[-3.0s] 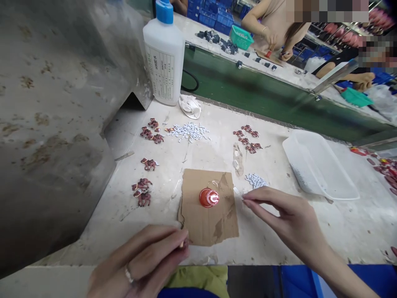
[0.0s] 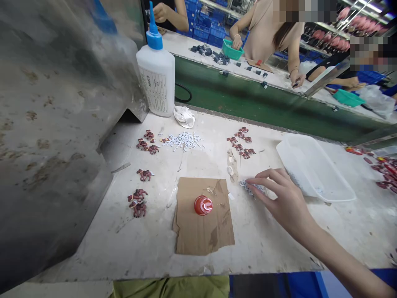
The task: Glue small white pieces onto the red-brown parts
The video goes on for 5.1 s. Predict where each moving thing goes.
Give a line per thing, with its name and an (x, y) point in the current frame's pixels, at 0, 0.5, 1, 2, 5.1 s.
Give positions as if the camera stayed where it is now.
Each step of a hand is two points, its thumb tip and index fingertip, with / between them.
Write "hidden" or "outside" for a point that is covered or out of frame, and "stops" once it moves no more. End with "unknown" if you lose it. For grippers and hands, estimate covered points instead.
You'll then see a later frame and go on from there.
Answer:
small red-brown part: hidden hidden (158, 247) (195, 242) (216, 130)
tiny white piece: hidden hidden (215, 206) (202, 237) hidden
right hand: (251, 186)/(247, 185) (246, 187)/(243, 188) (225, 207)/(216, 210) (210, 237)/(202, 243) (222, 211)/(212, 212)

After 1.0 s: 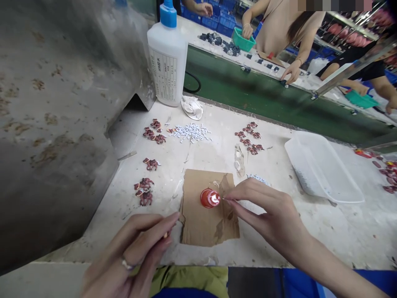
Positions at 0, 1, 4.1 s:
small red-brown part: (166, 235) (202, 233) (229, 120)
tiny white piece: (223, 199) (213, 227) hidden
left hand: (162, 240)/(171, 225) (196, 238)/(204, 230) (178, 243)/(179, 238)
right hand: (233, 200)/(224, 203) (220, 228)/(213, 234) (230, 204)/(222, 204)

